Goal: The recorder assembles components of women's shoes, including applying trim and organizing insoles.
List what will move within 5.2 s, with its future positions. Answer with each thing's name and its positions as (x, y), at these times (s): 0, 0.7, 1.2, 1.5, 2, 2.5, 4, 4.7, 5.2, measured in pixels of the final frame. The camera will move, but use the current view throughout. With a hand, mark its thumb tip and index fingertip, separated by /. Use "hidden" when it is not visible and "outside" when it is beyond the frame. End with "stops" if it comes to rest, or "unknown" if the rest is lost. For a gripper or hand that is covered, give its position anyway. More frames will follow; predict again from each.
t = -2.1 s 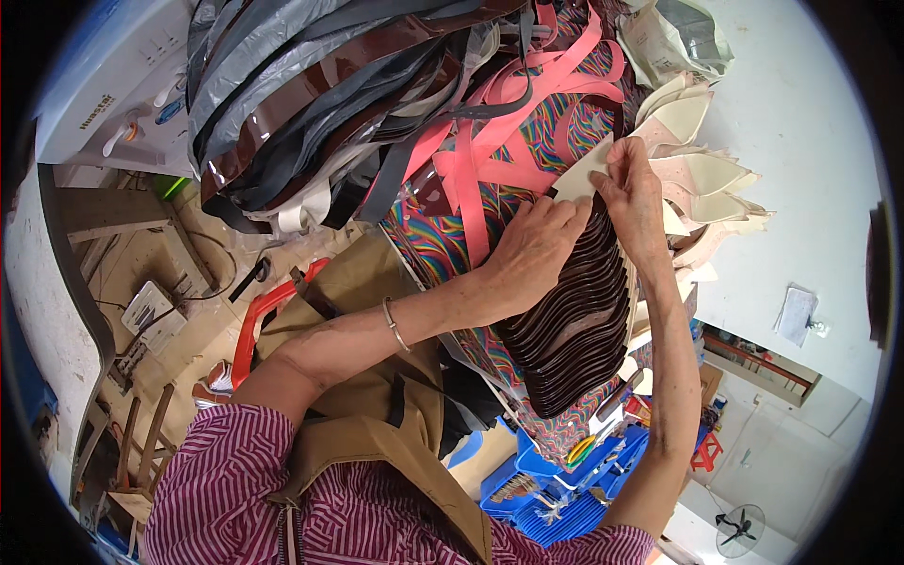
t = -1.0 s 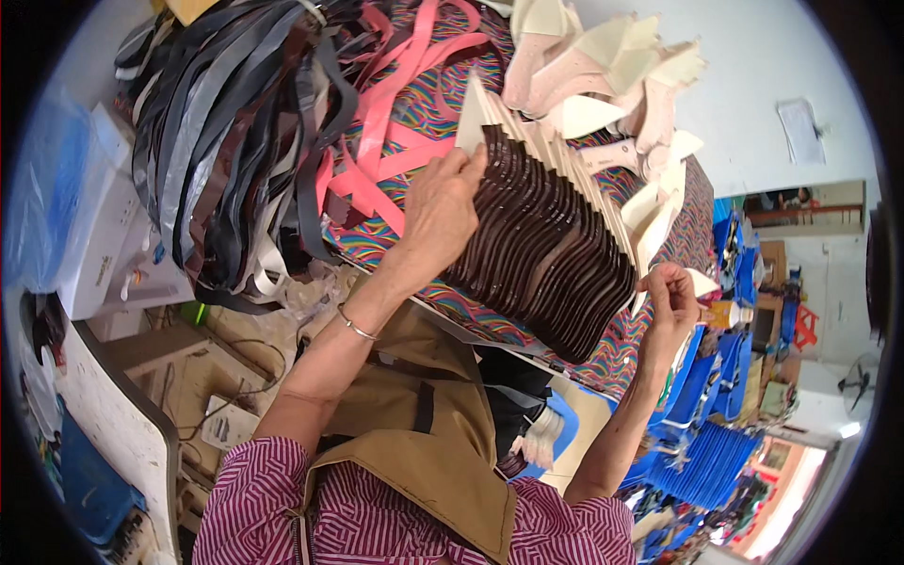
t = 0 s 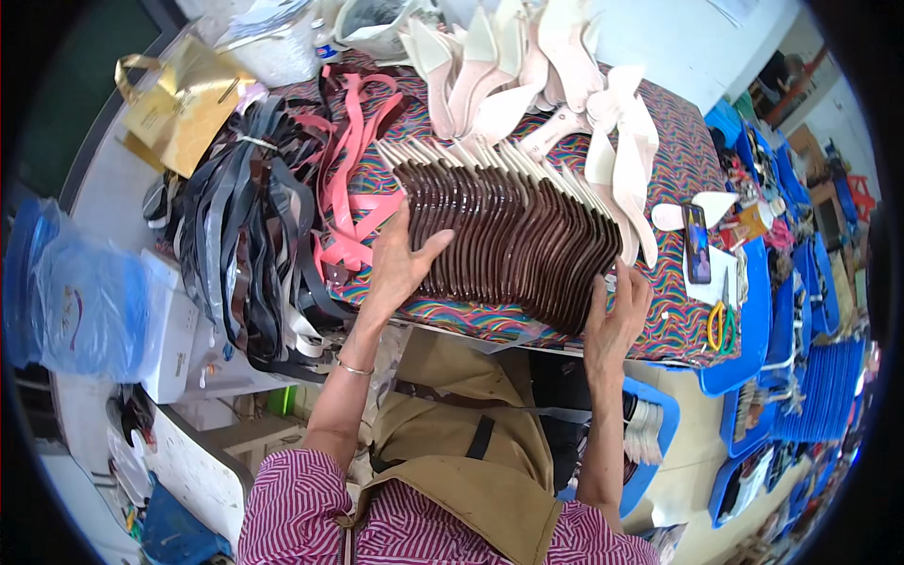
stack of brown-trimmed insoles: (506, 233) (494, 231) (493, 233) (491, 232) (468, 226) (489, 221) (486, 229) (486, 234) (493, 233)
left hand: (448, 237)/(411, 196) (464, 250)/(408, 202) (463, 250)/(410, 202) (462, 249)/(408, 202) (395, 193)/(385, 167) (396, 180)/(402, 164) (399, 179)/(425, 167) (395, 182)/(432, 163) (403, 187)/(454, 163)
right hand: (600, 280)/(613, 259) (495, 176)/(501, 164) (486, 167)/(497, 160) (459, 170)/(465, 162) (451, 183)/(455, 160) (441, 209)/(447, 171) (455, 205)/(458, 171) (498, 206)/(505, 178) (598, 292)/(616, 274)

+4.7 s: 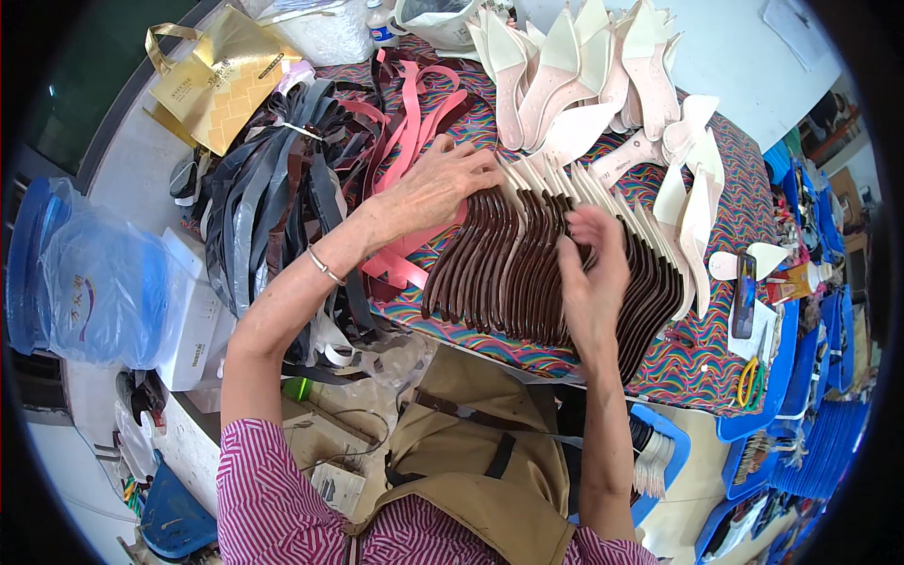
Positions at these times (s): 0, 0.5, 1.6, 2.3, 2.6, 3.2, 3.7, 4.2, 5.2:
stack of brown-trimmed insoles: (548, 266) (555, 268) (560, 266) (559, 264) (568, 261) (549, 254) (563, 263) (557, 266) (569, 265)
left hand: (455, 193)/(499, 179) (465, 202)/(526, 185) (539, 230)/(536, 190) (541, 230)/(539, 190) (539, 230)/(547, 193) (598, 319)/(608, 282) (591, 314)/(603, 280) (582, 308)/(606, 277) (591, 209)/(613, 212)
right hand: (570, 243)/(582, 213) (649, 342)/(670, 327) (561, 195)/(561, 186) (563, 190)/(573, 183) (606, 183)/(606, 187) (601, 221)/(617, 213) (691, 284)/(691, 280) (647, 316)/(665, 297) (624, 251)/(640, 242)

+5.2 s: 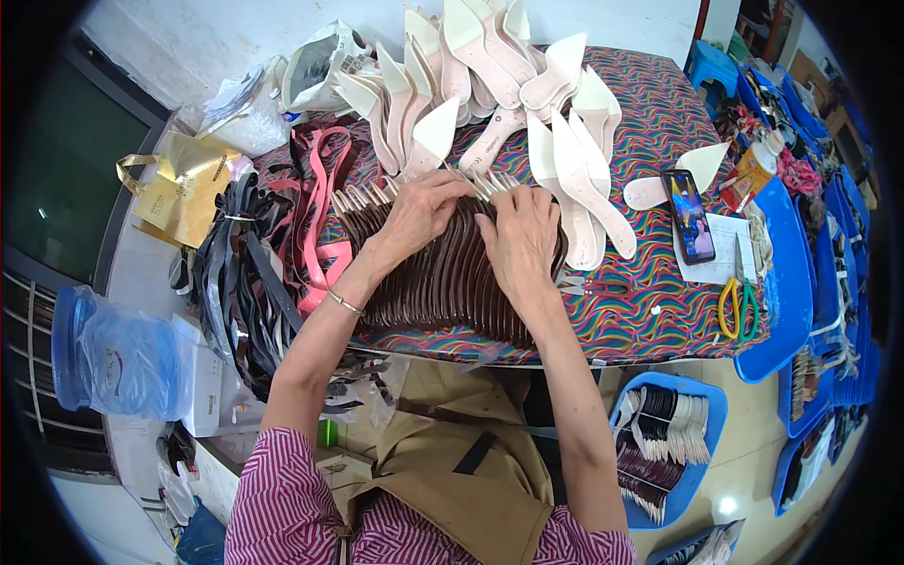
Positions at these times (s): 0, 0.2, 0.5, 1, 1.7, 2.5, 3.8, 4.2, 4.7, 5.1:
pale rubber band: hidden hidden hidden hidden (763, 237) (775, 211) (500, 346) (443, 302) (450, 271) (450, 253)
left hand: (452, 198)/(470, 191) (449, 203)/(467, 194) (449, 203)/(467, 196) (451, 201)/(459, 180) (519, 348)/(529, 321) (517, 350)/(527, 320) (425, 388)/(426, 385) (344, 301)/(344, 288) (350, 260)/(366, 282) (356, 235)/(365, 244)
right hand: (487, 222)/(497, 207) (489, 215)/(498, 201) (491, 218)/(499, 204) (486, 203)/(496, 195) (768, 251)/(766, 243) (784, 211)/(779, 214) (607, 285)/(607, 283) (568, 284)/(568, 271) (553, 279)/(573, 228) (555, 259)/(562, 227)

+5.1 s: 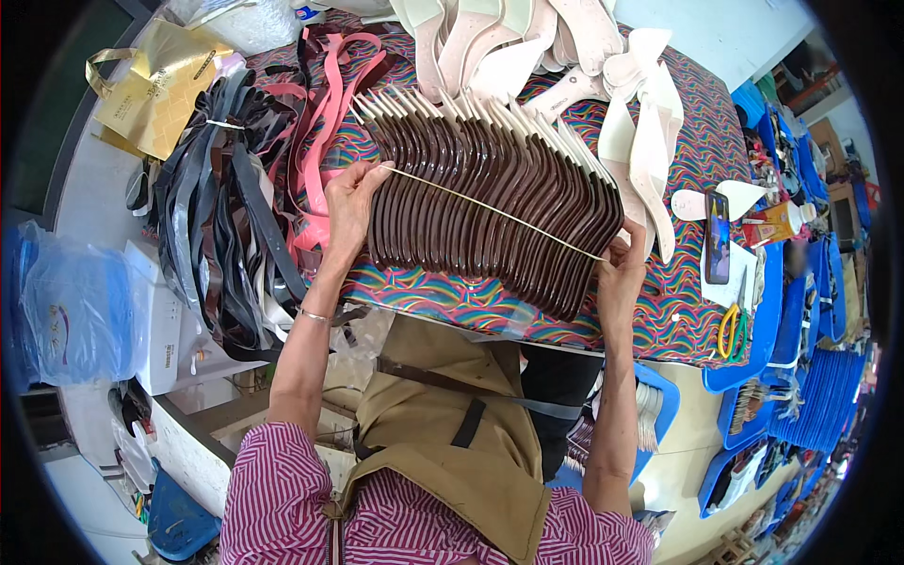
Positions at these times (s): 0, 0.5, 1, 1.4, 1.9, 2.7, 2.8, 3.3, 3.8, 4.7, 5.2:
stack of brown-trimmed insoles: (492, 198) (491, 221) (496, 237) (493, 234) (492, 238) (477, 237) (496, 266) (669, 398) (644, 355) (529, 235) (521, 235)
pale rubber band: (494, 210) (501, 233) (519, 218) (511, 227) (500, 238) (486, 279) (492, 311) (660, 461) (643, 397) (551, 248) (544, 254)
left hand: (380, 165)/(384, 177) (381, 207)/(374, 229) (406, 179)/(391, 200) (401, 197)/(391, 188) (391, 217)/(386, 190) (347, 216)/(353, 167) (348, 228)/(355, 178) (529, 365)/(577, 301) (590, 432)/(623, 331) (460, 222)/(484, 192) (470, 286)/(479, 212)
right hand: (601, 245)/(616, 215) (612, 270)/(621, 222) (617, 272)/(610, 241) (625, 268)/(612, 242) (558, 286)/(618, 233) (577, 377)/(642, 307) (584, 408)/(646, 342) (666, 446)/(694, 416) (673, 408)/(690, 371) (448, 311)/(485, 225) (475, 311)/(505, 236)

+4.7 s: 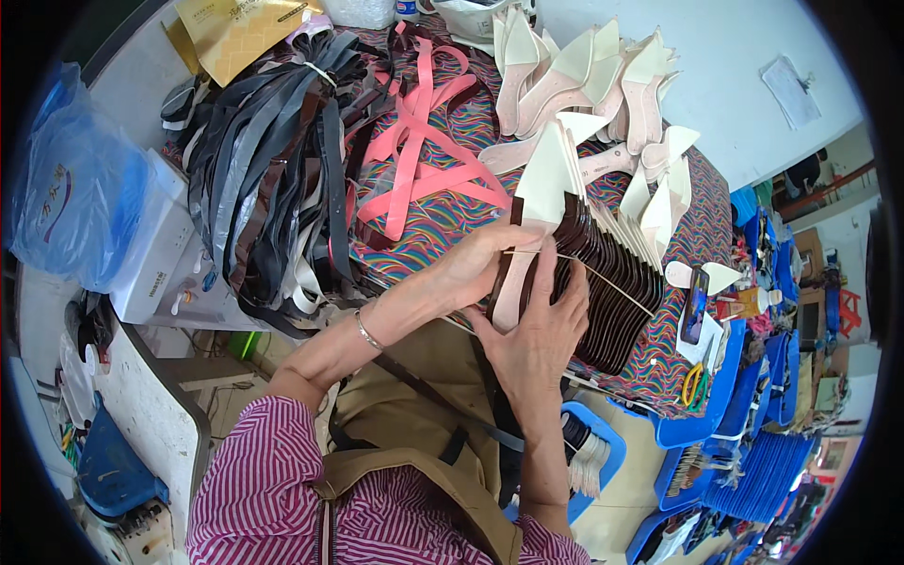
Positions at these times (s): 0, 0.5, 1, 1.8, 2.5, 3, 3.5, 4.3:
stack of brown-trimmed insoles: (582, 261) (584, 260) (596, 263) (554, 275) (591, 389) (538, 501) (526, 507) (526, 505)
pale rubber band: (596, 274) (598, 279) (611, 286) (558, 280) (561, 410) (519, 511) (509, 514) (507, 513)
pink trim strips: (417, 148) (417, 148) (433, 161) (415, 149) stops
left hand: (535, 236)/(550, 221) (513, 294)/(532, 237) (415, 166)/(421, 156) (499, 253)/(514, 253) (520, 409)/(563, 370) (543, 521)/(538, 521) (526, 517)/(522, 517) (522, 515)/(517, 516)
right hand: (491, 311)/(557, 244) (516, 315)/(568, 256) (517, 317)/(573, 258) (638, 305)/(638, 304) (629, 490)/(643, 469) (548, 537)/(543, 533) (545, 536)/(537, 531) (547, 528)/(545, 523)

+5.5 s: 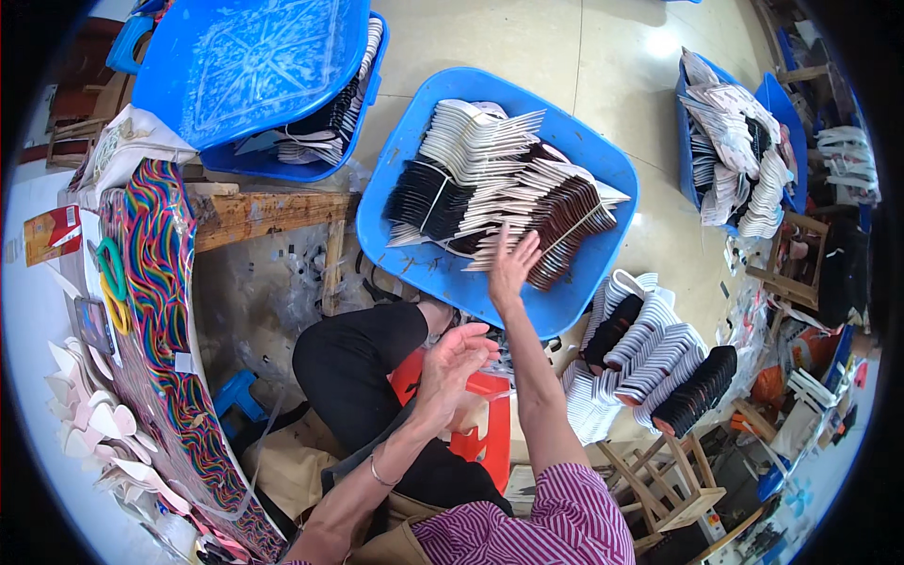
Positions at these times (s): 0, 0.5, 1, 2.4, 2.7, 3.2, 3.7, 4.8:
long brown and grey trim strip: (353, 460) (353, 460) (353, 460) outside hidden outside outside (238, 563)
left hand: (484, 349)/(485, 327) (421, 401)/(418, 370) (307, 488)/(294, 470) unknown
right hand: (503, 254)/(508, 225) (490, 242)/(505, 218) (435, 334)/(424, 307) unknown

